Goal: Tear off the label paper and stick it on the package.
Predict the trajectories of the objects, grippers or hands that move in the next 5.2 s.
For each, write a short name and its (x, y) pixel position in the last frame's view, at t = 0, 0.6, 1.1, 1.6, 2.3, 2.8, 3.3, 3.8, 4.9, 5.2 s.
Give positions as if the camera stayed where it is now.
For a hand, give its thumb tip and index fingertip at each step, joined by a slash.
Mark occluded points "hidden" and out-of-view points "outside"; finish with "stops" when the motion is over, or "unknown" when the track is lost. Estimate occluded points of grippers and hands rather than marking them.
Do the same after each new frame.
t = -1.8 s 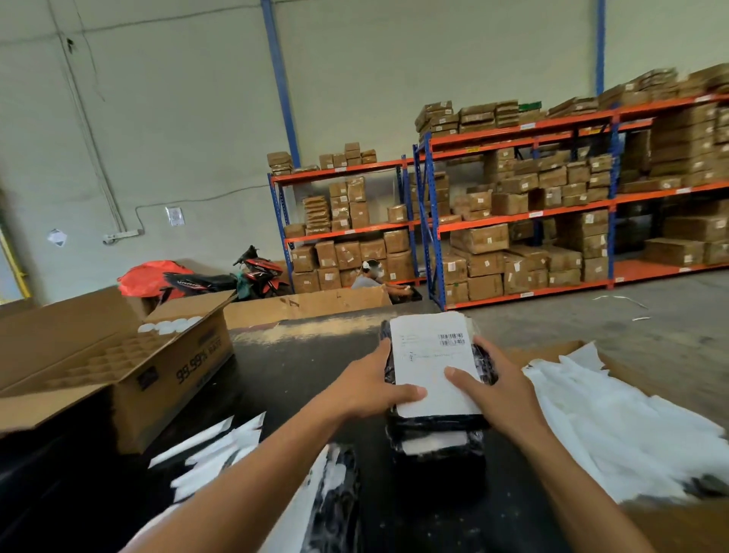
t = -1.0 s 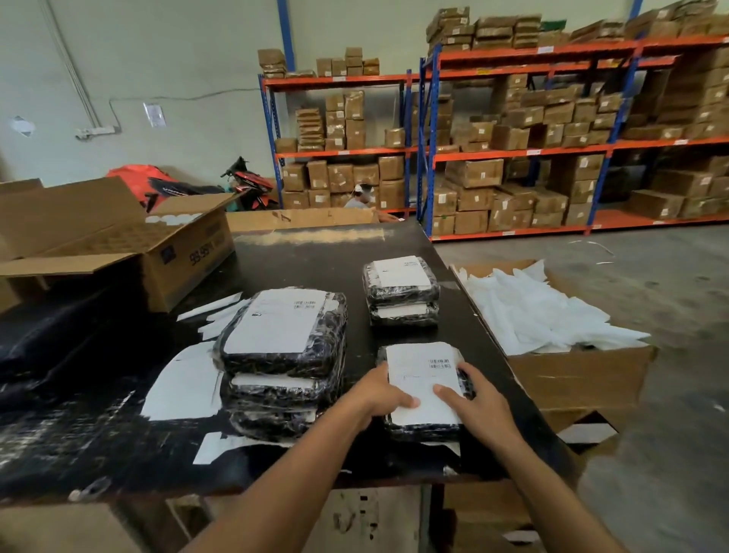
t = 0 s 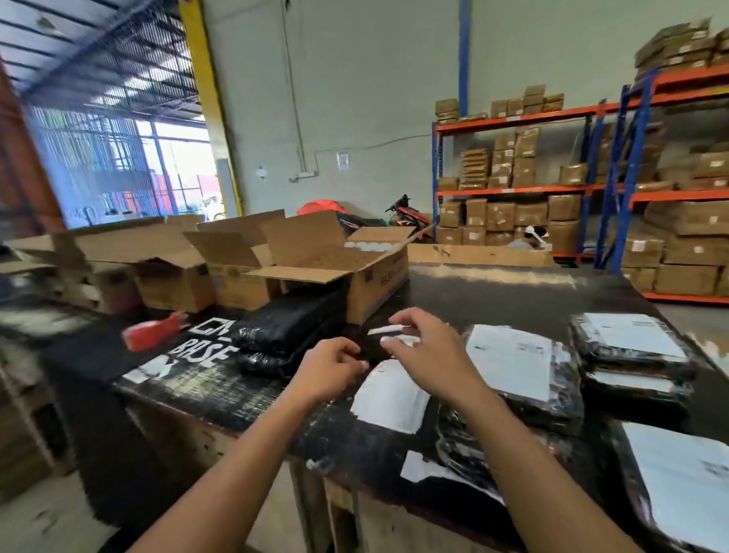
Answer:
white shipping label: (391, 396) (391, 396) (384, 386) (359, 305) (345, 265) (354, 272) (361, 295) (364, 298) (378, 277) (368, 271)
left hand: (368, 364)/(362, 353) (357, 380)/(353, 366) (376, 384)/(380, 376) (360, 287)/(364, 279) (359, 256)/(368, 229) (369, 252)/(370, 223) (381, 259)/(385, 226) (380, 259)/(383, 240) (361, 263)/(358, 254) (340, 266)/(333, 263)
right hand: (383, 333)/(388, 317) (387, 383)/(399, 373) (403, 375)/(413, 365) (375, 318)/(380, 305) (380, 247)/(384, 229) (380, 256)/(386, 234) (377, 255)/(391, 236) (391, 268)/(400, 247) (408, 279)/(426, 269) (427, 282)/(447, 273)

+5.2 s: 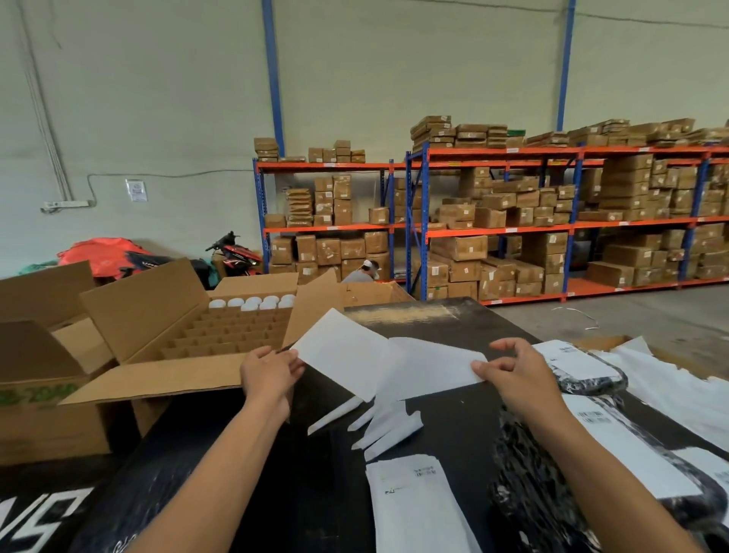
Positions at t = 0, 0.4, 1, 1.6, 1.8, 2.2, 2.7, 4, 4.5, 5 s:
white shipping label: (345, 352) (304, 361) (284, 386) (287, 395) (329, 374) (471, 352) (592, 292) (594, 334) (588, 343) (586, 346)
white label backing paper: (433, 368) (429, 330) (389, 402) (377, 416) (377, 416) hidden hidden hidden hidden hidden
left hand: (295, 351)/(270, 346) (259, 349)/(238, 344) (251, 345)/(232, 335) (268, 346)/(252, 335) (314, 327)/(304, 317) (441, 299)/(441, 294) (545, 298)/(515, 270) (553, 344)/(525, 318) (547, 350)/(522, 325) (546, 354)/(523, 331)
right hand: (470, 360)/(485, 344) (470, 297)/(478, 283) (398, 369)/(398, 365) (368, 361)/(373, 350) (335, 340)/(344, 320) (477, 318)/(471, 298) (611, 279)/(618, 257) (591, 334)/(582, 321) (585, 343)/(575, 332) (582, 346)/(573, 335)

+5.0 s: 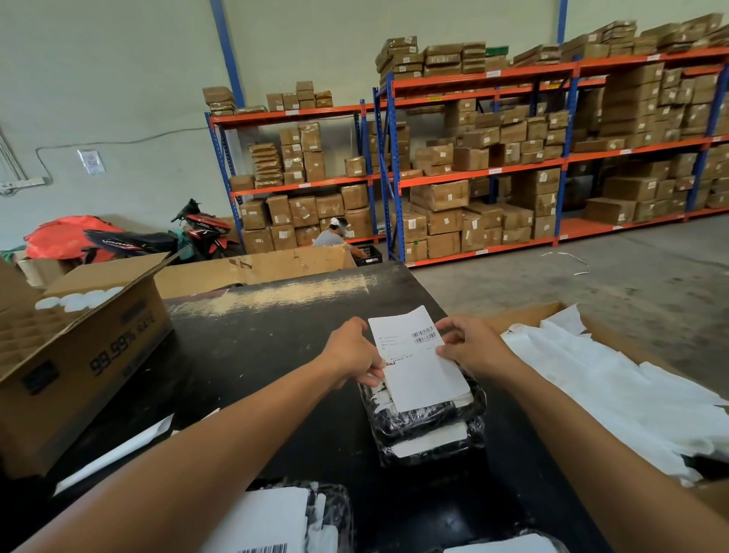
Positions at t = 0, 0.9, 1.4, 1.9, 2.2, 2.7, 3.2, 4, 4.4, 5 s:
black plastic-wrapped package: (424, 398) (424, 398) (424, 398) (424, 398) (424, 398) (424, 398) (424, 398) (414, 384) (442, 388) outside
white shipping label: (417, 358) (416, 372) (418, 372) (418, 372) (418, 372) (418, 372) (418, 372) (417, 373) (451, 380) outside
left hand: (381, 365)/(368, 328) (406, 374)/(396, 346) (414, 370)/(391, 341) (393, 363)/(363, 344) (383, 364)/(361, 345) (409, 382)/(379, 348) (419, 402)/(388, 357) (416, 408)/(382, 361) (453, 430)/(412, 350) outside
right hand: (438, 347)/(433, 330) (412, 365)/(406, 344) (411, 350)/(410, 333) (408, 343)/(420, 324) (421, 347)/(425, 328) (418, 362)/(421, 335) (429, 373)/(426, 352) (429, 368)/(441, 341) (471, 378)/(487, 340) outside/(588, 543)

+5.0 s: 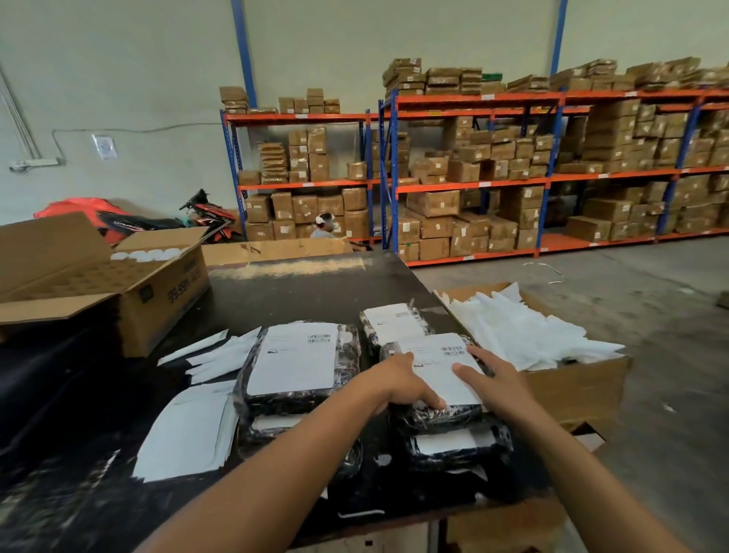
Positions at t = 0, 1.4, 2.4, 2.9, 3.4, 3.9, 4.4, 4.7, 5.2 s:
black plastic-wrapped package: (439, 376) (422, 371) stops
white shipping label: (186, 433) (186, 433) (186, 419) (139, 345) (116, 327) (109, 336) (108, 336) (133, 315) (148, 303)
left hand: (449, 408)/(418, 365) (161, 409)/(149, 396) (171, 418)/(175, 417) (133, 317)/(131, 306) (116, 301)/(118, 269) (126, 313)/(137, 270) (132, 312)/(144, 272) (134, 282)/(125, 266) (137, 288)/(141, 265)
right hand: (454, 363)/(464, 345) (167, 418)/(180, 400) (226, 386)/(214, 405) (172, 348)/(153, 357) (165, 278)/(166, 267) (146, 298)/(142, 278) (150, 304)/(141, 283) (151, 294)/(158, 275) (144, 294)/(162, 277)

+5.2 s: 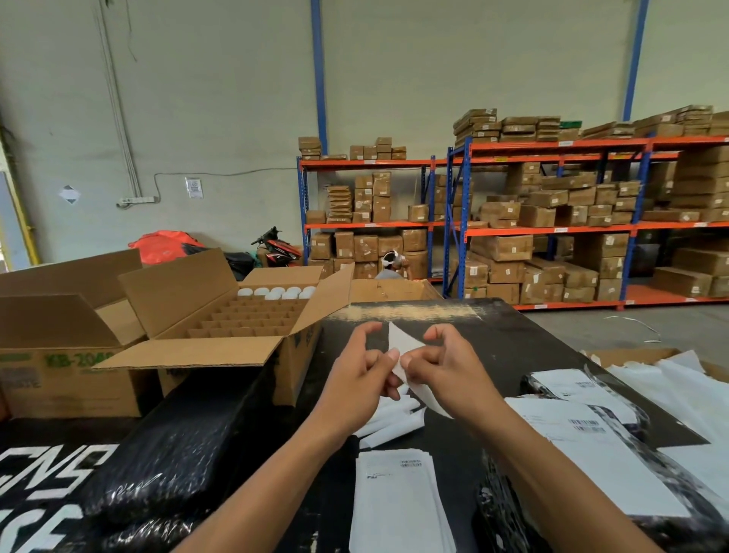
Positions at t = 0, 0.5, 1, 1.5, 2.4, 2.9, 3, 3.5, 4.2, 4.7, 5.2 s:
white shipping label: (412, 367) (416, 378) (374, 361) (342, 342) (318, 343) (371, 294) (410, 295) (599, 300) (613, 356) (590, 384) (586, 392)
white label backing paper: hidden hidden (411, 354) (443, 327) (415, 407) (415, 407) (415, 407) (415, 407) hidden hidden hidden
left hand: (394, 348)/(384, 319) (400, 351)/(386, 308) (352, 354)/(336, 309) (304, 355)/(294, 333) (279, 336)/(270, 314) (349, 287)/(340, 269) (380, 279)/(375, 264) (543, 285)/(517, 277) (581, 347)/(546, 322) (562, 375)/(531, 345) (553, 386)/(528, 359)
right hand: (402, 356)/(415, 335) (390, 342)/(404, 320) (418, 347)/(422, 328) (460, 327)/(474, 308) (386, 365)/(388, 350) (383, 331)/(375, 300) (414, 305)/(409, 296) (603, 284)/(605, 286) (628, 354)/(615, 328) (602, 380)/(594, 359) (598, 388)/(590, 364)

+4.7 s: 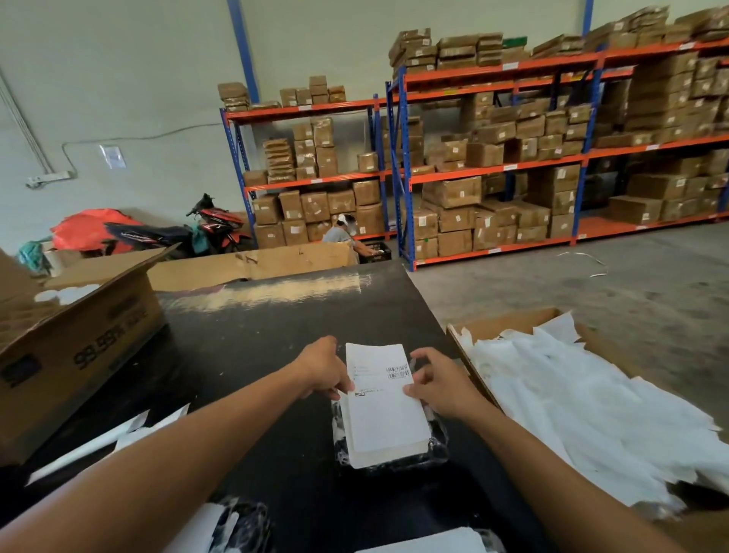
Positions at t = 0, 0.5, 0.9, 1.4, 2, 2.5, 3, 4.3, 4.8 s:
white shipping label: (384, 398) (382, 407) (384, 414) stops
left hand: (353, 388)/(337, 344) (347, 401)/(338, 361) (356, 407)/(336, 364) (377, 411)/(367, 377) (365, 405)/(353, 371) (369, 454)/(360, 380) (375, 458)/(360, 381) (367, 431)/(349, 382) (367, 426)/(350, 390)
right hand: (405, 389)/(409, 356) (400, 399)/(404, 363) (397, 408)/(406, 369) (388, 385)/(392, 364) (389, 381)/(390, 361) (380, 411)/(396, 368) (388, 437)/(397, 384) (396, 400)/(397, 376) (387, 387)/(396, 361)

